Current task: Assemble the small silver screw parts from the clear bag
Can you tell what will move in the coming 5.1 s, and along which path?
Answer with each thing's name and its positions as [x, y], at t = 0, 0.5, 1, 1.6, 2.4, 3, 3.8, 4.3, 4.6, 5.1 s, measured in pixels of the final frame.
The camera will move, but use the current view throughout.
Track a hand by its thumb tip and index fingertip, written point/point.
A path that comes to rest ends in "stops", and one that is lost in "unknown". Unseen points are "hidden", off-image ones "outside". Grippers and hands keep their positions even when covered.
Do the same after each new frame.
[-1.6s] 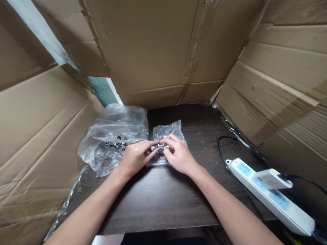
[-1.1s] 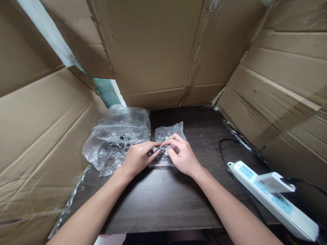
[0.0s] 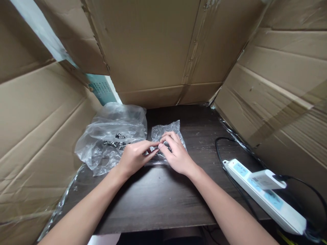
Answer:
right hand: [161, 145]/[160, 146] [159, 145]/[159, 147] [161, 144]/[160, 149] [168, 148]/[158, 146] [171, 143]/[161, 141] [169, 144]/[162, 144] [162, 143]/[159, 143] [160, 144]/[159, 149] stops

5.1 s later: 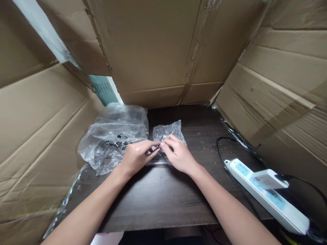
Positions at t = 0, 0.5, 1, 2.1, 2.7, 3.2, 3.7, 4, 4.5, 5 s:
right hand: [162, 144]/[160, 150] [163, 143]/[162, 150] [163, 143]/[164, 150] [164, 147]/[162, 142] [163, 144]/[164, 150] [163, 141]/[165, 151] [164, 141]/[164, 148] [163, 146]/[163, 150] [164, 144]/[164, 148] [164, 142]/[166, 152]

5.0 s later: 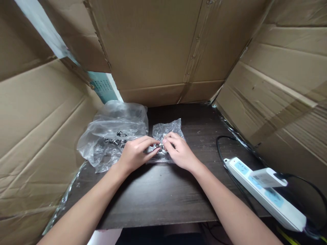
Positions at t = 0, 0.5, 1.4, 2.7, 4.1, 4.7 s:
right hand: [164, 140]/[165, 151] [165, 139]/[167, 148] [165, 143]/[163, 139] [164, 145]/[162, 145] stops

